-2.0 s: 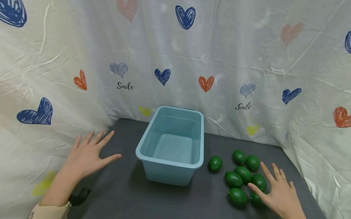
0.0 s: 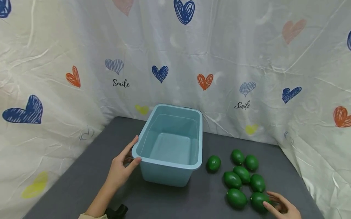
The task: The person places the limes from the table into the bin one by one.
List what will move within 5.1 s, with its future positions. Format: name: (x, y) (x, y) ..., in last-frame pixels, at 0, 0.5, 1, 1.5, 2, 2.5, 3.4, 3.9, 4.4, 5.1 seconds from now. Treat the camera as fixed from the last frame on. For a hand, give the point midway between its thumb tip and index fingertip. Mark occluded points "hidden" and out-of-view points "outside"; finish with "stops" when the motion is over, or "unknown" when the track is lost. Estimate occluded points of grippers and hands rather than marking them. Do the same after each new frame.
green lime: (261, 201) (260, 200) (260, 200) (262, 198) (264, 190) (256, 180) (228, 162) (216, 152) (205, 141) (190, 142)
right hand: (251, 192) (249, 195) (246, 195) (249, 191) (251, 185) (243, 174) (217, 158) (206, 149) (195, 141) (182, 138)

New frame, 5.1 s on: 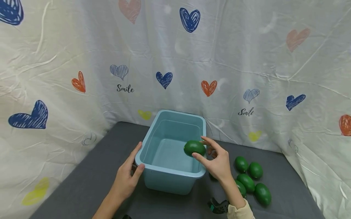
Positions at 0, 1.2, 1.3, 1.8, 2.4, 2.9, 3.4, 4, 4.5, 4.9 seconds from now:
green lime: (195, 148) (185, 169) stops
green lime: (240, 208) (240, 208) (240, 208) (240, 208) (240, 208) (241, 205) (242, 205) (243, 200) (250, 190) (252, 176)
right hand: (187, 144) (225, 155) (229, 158) (239, 175) (237, 193) (229, 201) (230, 201) (230, 195) (237, 185) (239, 172)

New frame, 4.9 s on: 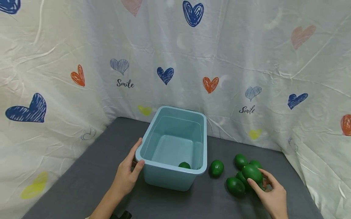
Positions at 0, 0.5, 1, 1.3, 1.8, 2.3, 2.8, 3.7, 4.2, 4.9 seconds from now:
green lime: (252, 174) (252, 161) (241, 148) (232, 142) (221, 134) (203, 132) (193, 132) (186, 139) stops
right hand: (239, 170) (239, 158) (229, 147) (221, 141) (210, 133) (192, 131) (182, 131) (198, 136) (214, 144) (209, 159)

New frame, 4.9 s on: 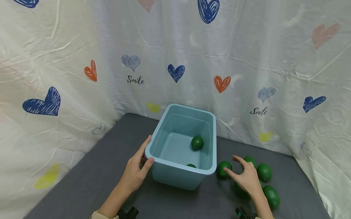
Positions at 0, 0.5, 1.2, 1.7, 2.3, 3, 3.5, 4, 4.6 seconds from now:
green lime: (224, 169) (224, 169) (224, 168) (225, 165) (231, 156) (234, 145) (229, 140) (215, 136) (196, 146)
right hand: (217, 159) (213, 167) (213, 166) (213, 162) (219, 153) (222, 143) (216, 140) (204, 136) (201, 132)

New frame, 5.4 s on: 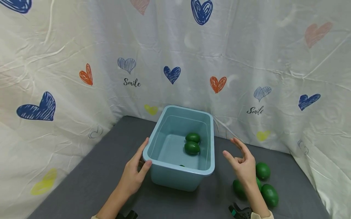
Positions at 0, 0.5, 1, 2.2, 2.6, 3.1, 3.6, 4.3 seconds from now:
green lime: (270, 195) (270, 195) (270, 195) (270, 195) (270, 195) (268, 194) (267, 194) (264, 181)
right hand: (217, 143) (232, 154) (241, 162) (264, 185) (258, 192) (257, 192) (258, 191) (252, 176)

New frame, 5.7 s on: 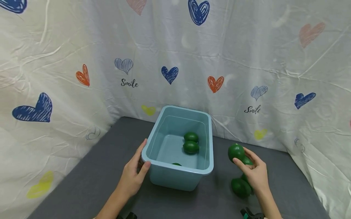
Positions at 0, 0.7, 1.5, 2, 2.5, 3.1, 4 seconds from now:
green lime: (236, 153) (221, 143) (206, 140) (180, 162) (180, 162) hidden hidden
right hand: (225, 151) (211, 143) (196, 140) (198, 141) (203, 146) (214, 152) (235, 166)

